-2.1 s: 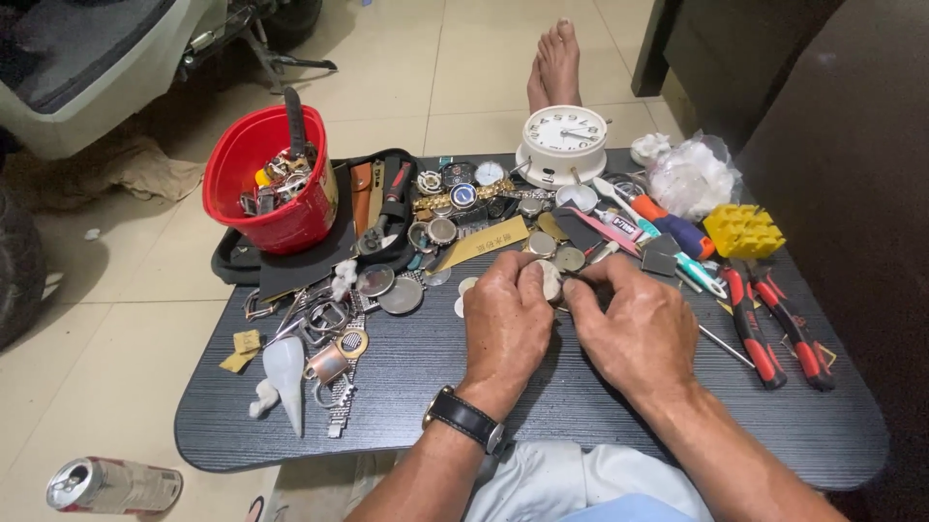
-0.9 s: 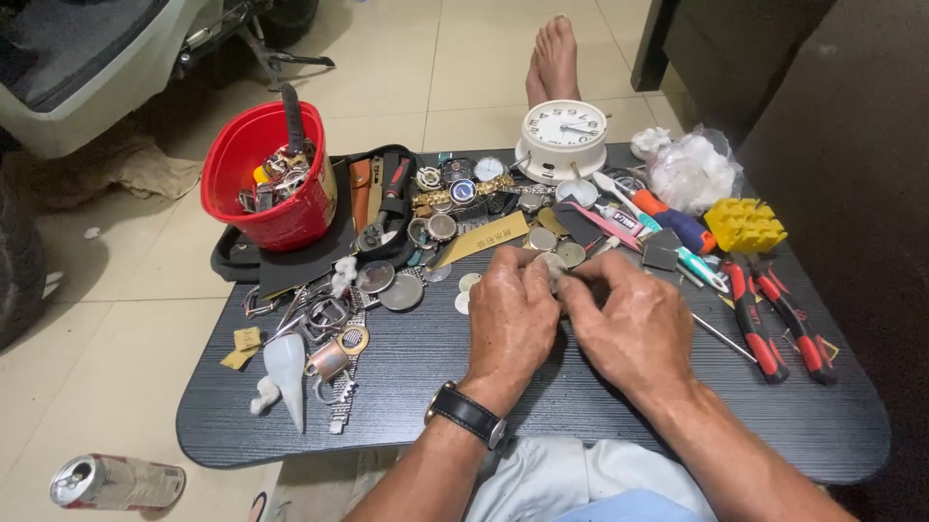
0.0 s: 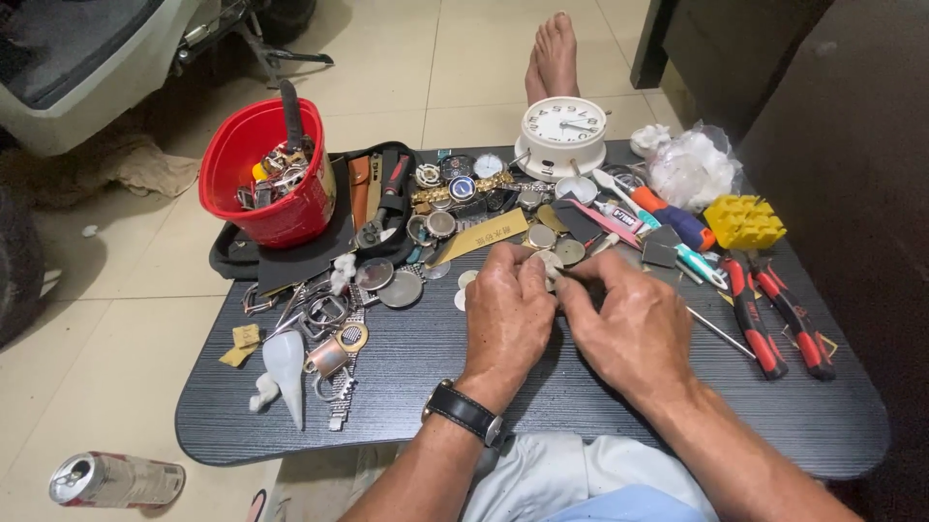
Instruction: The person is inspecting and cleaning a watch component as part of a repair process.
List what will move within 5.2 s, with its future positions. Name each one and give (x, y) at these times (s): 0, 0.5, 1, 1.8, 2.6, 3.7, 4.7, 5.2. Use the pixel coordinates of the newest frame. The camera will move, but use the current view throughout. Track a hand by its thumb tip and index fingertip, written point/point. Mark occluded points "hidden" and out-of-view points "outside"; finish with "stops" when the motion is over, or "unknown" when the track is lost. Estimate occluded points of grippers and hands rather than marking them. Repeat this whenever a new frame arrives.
left hand: (531, 260)/(536, 258) (530, 260)/(537, 258) (537, 270)/(532, 236) (543, 271)/(526, 233) (530, 257)/(540, 246) stops
right hand: (566, 285)/(572, 276) (575, 278)/(581, 270) (590, 264)/(604, 259) (584, 265)/(595, 260) (577, 276)/(585, 269) (571, 286)/(574, 277) (574, 274)/(580, 266) (572, 277)/(581, 271)

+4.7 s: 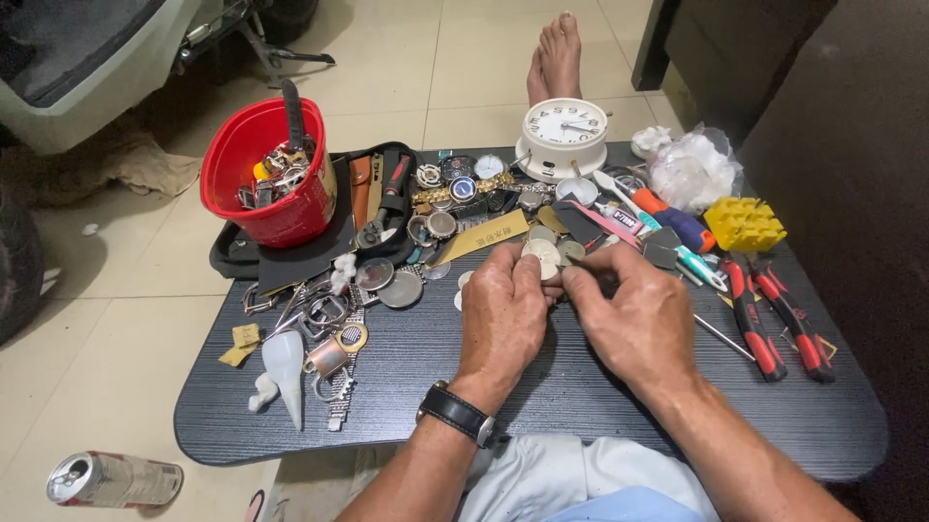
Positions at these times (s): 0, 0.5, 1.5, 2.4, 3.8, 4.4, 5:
round silver watch dial: (540, 260) (542, 260) (543, 261) (541, 263) (556, 269) stops
left hand: (527, 259)/(544, 254) (524, 256)/(538, 254) (530, 257)/(543, 257) (541, 261)/(549, 257) (543, 273)/(561, 271) (548, 273)/(562, 272) (543, 266)/(560, 276)
right hand: (574, 276)/(581, 268) (572, 278)/(581, 273) (568, 275)/(578, 266) (577, 271)/(585, 268) (572, 274)/(581, 269) (587, 261)/(595, 257) (583, 271)/(592, 265)

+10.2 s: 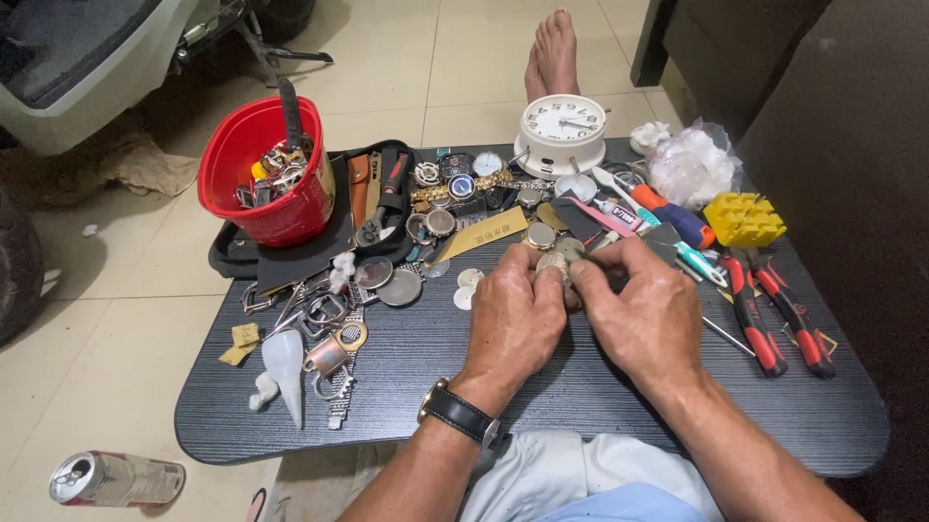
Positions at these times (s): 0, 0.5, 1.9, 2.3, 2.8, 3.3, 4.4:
left hand: (543, 271)/(549, 267) (542, 270)/(554, 266) (546, 276)/(563, 276) stops

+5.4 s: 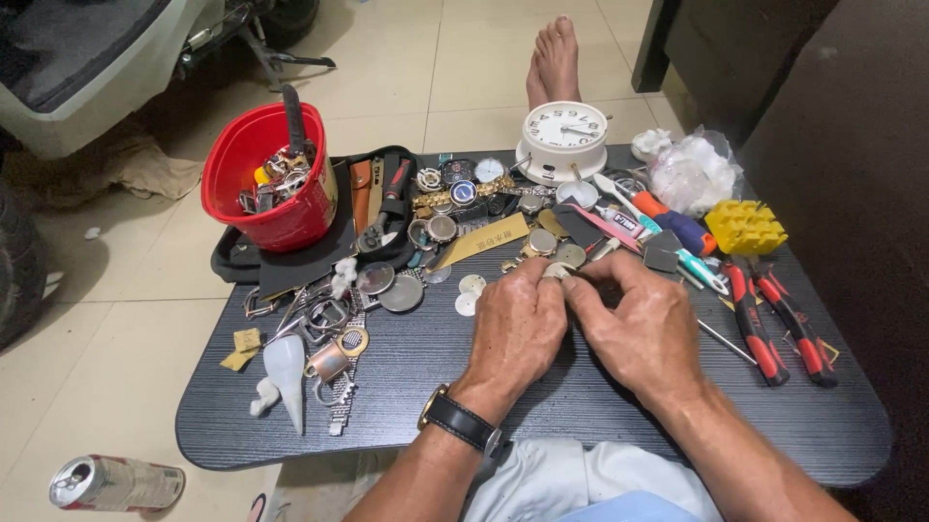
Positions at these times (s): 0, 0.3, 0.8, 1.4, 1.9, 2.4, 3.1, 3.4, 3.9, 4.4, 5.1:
right hand: (576, 285)/(581, 278) (576, 282)/(583, 275) (585, 269)/(590, 253) (577, 281)/(583, 268) (575, 282)/(578, 270) (573, 285)/(576, 273) (582, 280)/(585, 271) (581, 276)/(586, 267) (578, 281)/(584, 269) (577, 280)/(580, 270) (582, 274)/(585, 264)

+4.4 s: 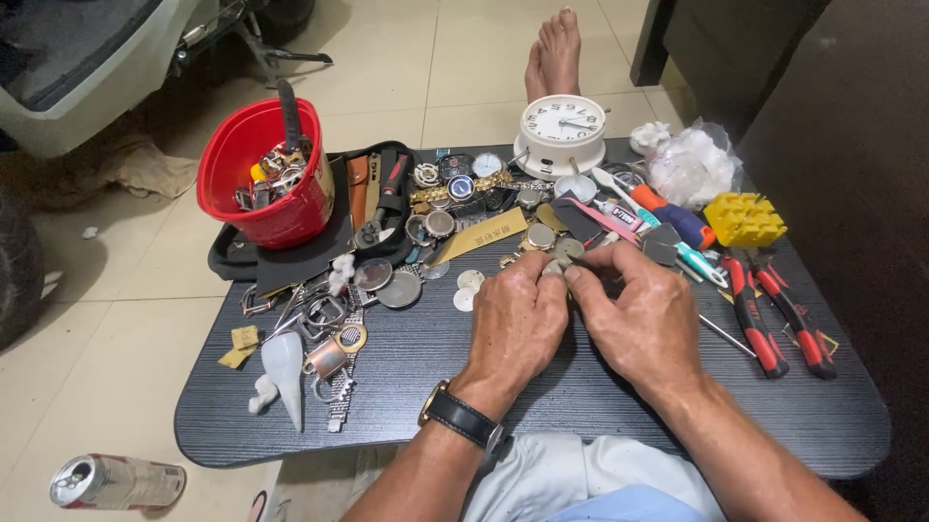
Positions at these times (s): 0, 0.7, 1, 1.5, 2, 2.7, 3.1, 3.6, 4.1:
left hand: (544, 281)/(562, 269) (547, 277)/(564, 272) (542, 276)/(560, 269) (541, 276)/(559, 268) (537, 270)/(554, 277) (537, 265)/(554, 268) (540, 269)/(553, 263) (542, 267)/(554, 267) (542, 277)/(547, 246)

